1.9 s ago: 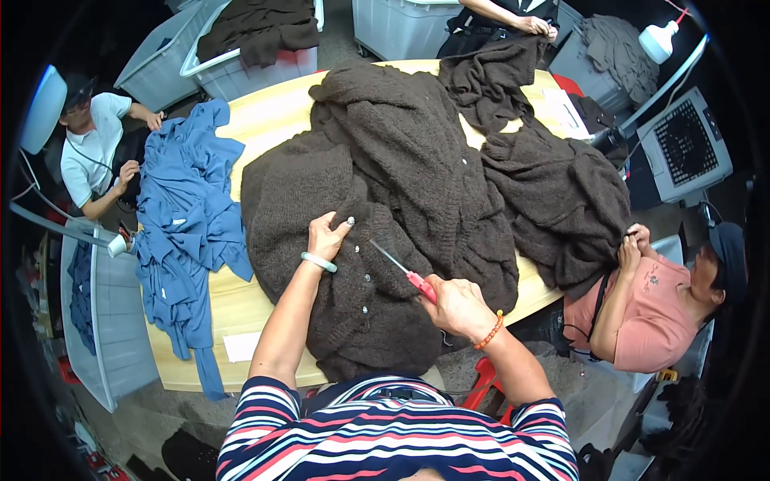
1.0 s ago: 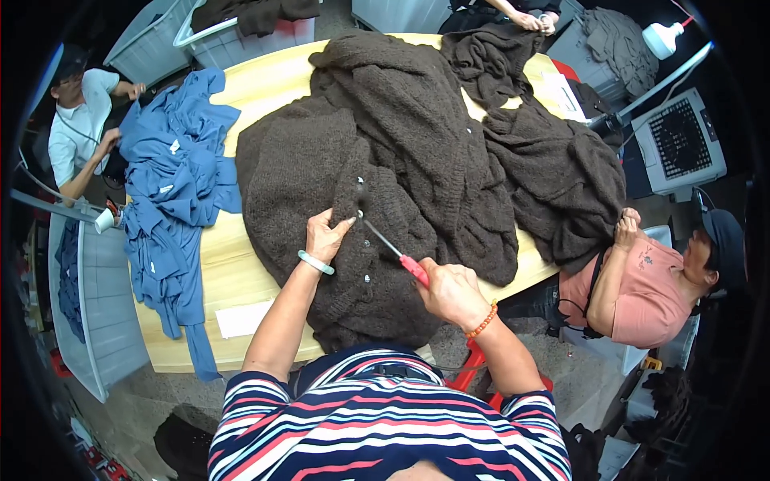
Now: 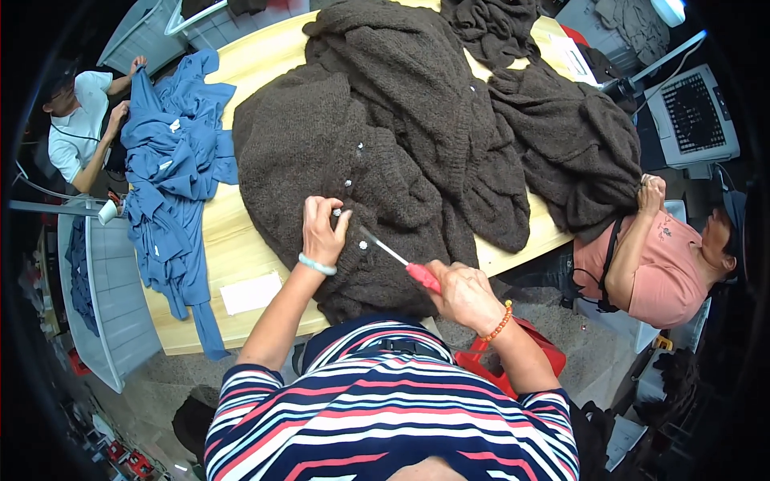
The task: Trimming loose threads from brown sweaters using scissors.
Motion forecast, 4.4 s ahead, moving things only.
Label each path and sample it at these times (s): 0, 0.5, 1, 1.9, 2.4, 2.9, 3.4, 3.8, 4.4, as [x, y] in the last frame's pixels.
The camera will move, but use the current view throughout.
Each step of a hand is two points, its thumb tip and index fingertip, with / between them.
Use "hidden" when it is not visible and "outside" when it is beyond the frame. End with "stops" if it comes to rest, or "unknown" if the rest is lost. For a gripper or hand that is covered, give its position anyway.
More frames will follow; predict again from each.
red-handled tool with long metal tip: [410, 268] [412, 285] [421, 273] [415, 225] [404, 204] [412, 212] [405, 220] [387, 249] [394, 257]
left hand: [349, 214]/[340, 207] [357, 246]/[357, 238] [358, 209]/[349, 190] [355, 162]/[352, 158] [349, 172]/[349, 154] [352, 161]/[351, 153] [332, 189]/[326, 173] [325, 194]/[323, 181] [338, 203]/[334, 187]
right hand: [432, 289]/[433, 275] [429, 306]/[437, 296] [437, 293]/[443, 285] [428, 246]/[435, 237] [413, 233]/[422, 223] [423, 235]/[433, 230] [421, 243]/[429, 235] [411, 259]/[421, 249] [418, 268]/[427, 259]

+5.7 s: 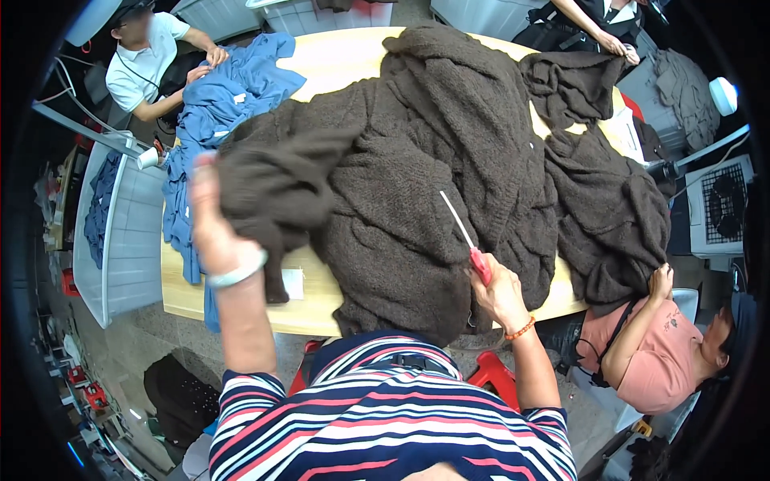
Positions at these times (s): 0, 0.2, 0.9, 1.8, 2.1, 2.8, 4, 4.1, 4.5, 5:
red-handled tool with long metal tip: [475, 254] [475, 252] [432, 300] [386, 300] [376, 315] [413, 286] [415, 261] [406, 241] [438, 254] [424, 270]
brown buttoned knit sweater: [277, 180] [264, 176] [291, 204] [297, 201] [301, 199] [316, 191] [298, 197] [299, 197] [300, 199] [290, 195]
left hand: [209, 170]/[225, 153] [264, 250]/[256, 223] [368, 269]/[367, 261] [397, 264]/[387, 256] [376, 232]/[358, 229] [351, 154]/[351, 167] [368, 197]/[366, 193] [367, 198]/[366, 193] [375, 223]/[380, 224] [386, 226]/[382, 228]
right hand: [472, 272]/[478, 264] [472, 271]/[479, 264] [444, 324]/[455, 315] [412, 316]/[405, 294] [408, 325]/[397, 308] [432, 305]/[425, 284] [421, 279]/[434, 272] [416, 267]/[428, 261] [445, 277]/[453, 267] [435, 286]/[442, 281]

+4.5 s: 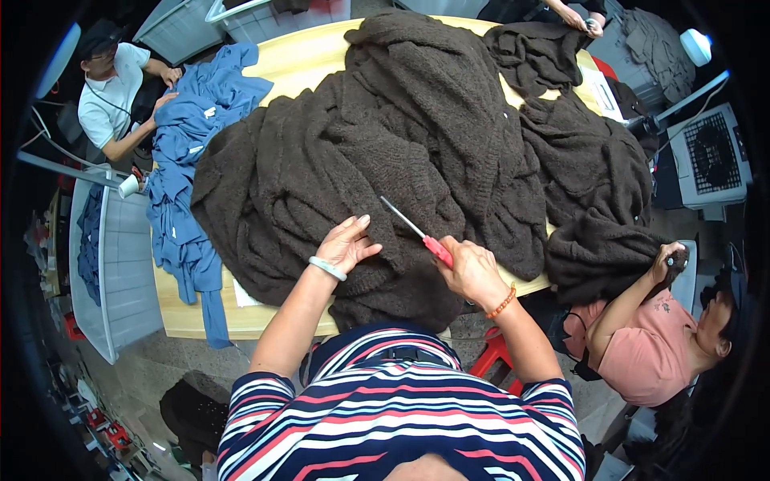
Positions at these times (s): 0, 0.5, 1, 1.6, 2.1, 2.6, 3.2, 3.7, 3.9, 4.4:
red-handled tool with long metal tip: [427, 240] [415, 258] [426, 259] [447, 266] [446, 285] [432, 312] [439, 292] [413, 284] [401, 279] [377, 275]
brown buttoned knit sweater: [284, 204] [280, 196] [286, 194] [297, 205] [289, 212] [289, 209] [290, 213] [256, 209] [261, 201] [263, 189]
left hand: [361, 218]/[366, 219] [373, 220]/[369, 222] [375, 216]/[374, 219] [384, 226]/[380, 231] [384, 240]/[385, 236] [385, 255]/[387, 249] [376, 237]/[375, 232] [247, 266]/[242, 264] [250, 261]/[238, 255] [251, 272]/[248, 226]
right hand: [437, 263]/[444, 252] [429, 273]/[435, 267] [434, 279]/[444, 268] [458, 290]/[463, 277] [463, 304]/[465, 292] [455, 322]/[462, 314] [452, 309]/[459, 298] [440, 299]/[443, 287] [433, 290]/[434, 282] [409, 286]/[409, 275]

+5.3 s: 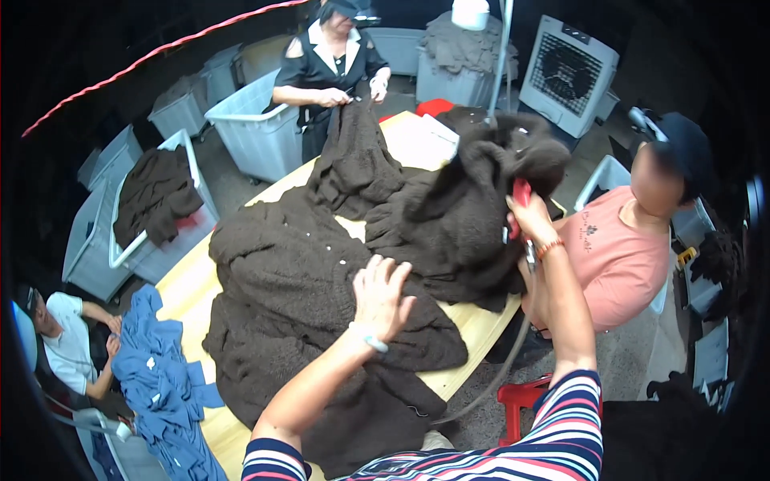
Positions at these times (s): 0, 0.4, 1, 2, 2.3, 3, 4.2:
red-handled tool with long metal tip: [521, 195] [464, 272] [440, 363] [371, 419] [386, 422] [362, 422] [309, 403]
brown buttoned knit sweater: [487, 180] [412, 253] stops
brown buttoned knit sweater: [301, 265] [304, 280] [282, 326] [280, 317] [278, 330] [282, 341] [275, 339]
left hand: [410, 302]/[405, 265] [326, 309]/[331, 291] [332, 425]/[317, 413] [329, 418]/[325, 411] [333, 408]/[329, 407] [312, 401]/[308, 402] [260, 380]/[256, 378]
right hand: [507, 201]/[511, 205] [463, 290]/[468, 268] [448, 381]/[440, 353] [395, 425]/[387, 414] [406, 429]/[403, 419] [386, 429]/[383, 419] [330, 410]/[327, 401]

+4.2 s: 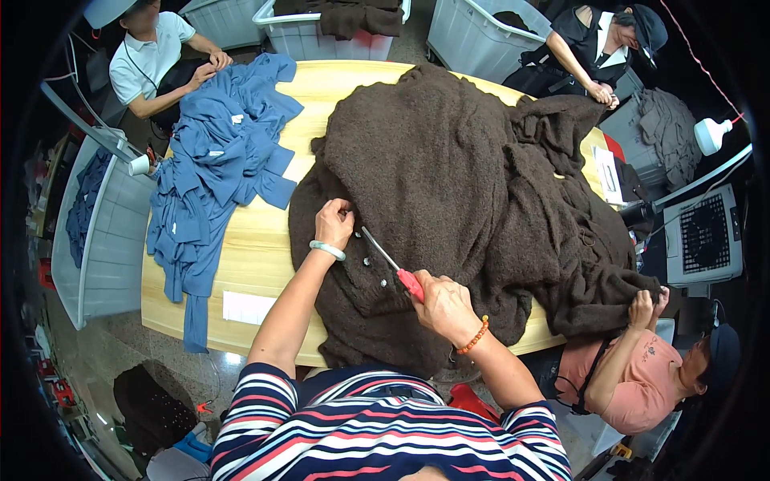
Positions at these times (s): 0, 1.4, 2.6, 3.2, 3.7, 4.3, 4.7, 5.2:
red-handled tool with long metal tip: [401, 273] [438, 285] [485, 298] [507, 318] [458, 300] [380, 342] [376, 312] [366, 305]
brown buttoned knit sweater: [409, 192] [408, 198] [407, 197] [403, 179] [358, 223] [352, 216] stops
left hand: [350, 212]/[347, 207] [331, 236]/[315, 221] [438, 312]/[457, 283] [362, 223]/[379, 208] [323, 266]/[329, 265] [330, 277]/[327, 272] [328, 267]/[329, 261] [314, 247]/[315, 238]
right hand: [415, 294]/[421, 285] [439, 305]/[443, 290] [479, 316]/[486, 305] [497, 333]/[506, 322] [457, 321]/[463, 305] [401, 357]/[406, 344] [395, 335]/[399, 321] [386, 324]/[386, 306]

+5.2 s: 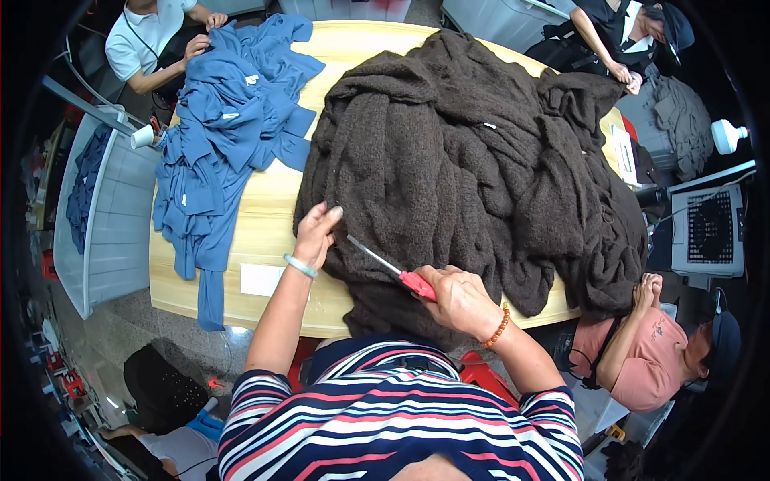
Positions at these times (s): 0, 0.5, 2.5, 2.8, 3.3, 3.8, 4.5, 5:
red-handled tool with long metal tip: [403, 275] [394, 254] [393, 213] [391, 219] [391, 215] [398, 211] [401, 216] [401, 238]
brown buttoned knit sweater: [383, 178] [386, 174] [386, 167] [385, 167] [385, 165] [384, 168] [390, 163] [386, 169]
left hand: [340, 213]/[341, 204] [336, 210]/[337, 202] [332, 179]/[344, 166] [324, 176]/[316, 157] [340, 172]/[342, 169] [341, 178]/[344, 170] [347, 182]/[351, 174] [345, 189]/[347, 180]
right hand: [424, 295]/[424, 276] [413, 271]/[420, 259] [407, 236]/[415, 228] [407, 238]/[413, 230] [408, 232]/[417, 230] [411, 232]/[421, 228] [412, 243]/[421, 238] [416, 257]/[424, 250]

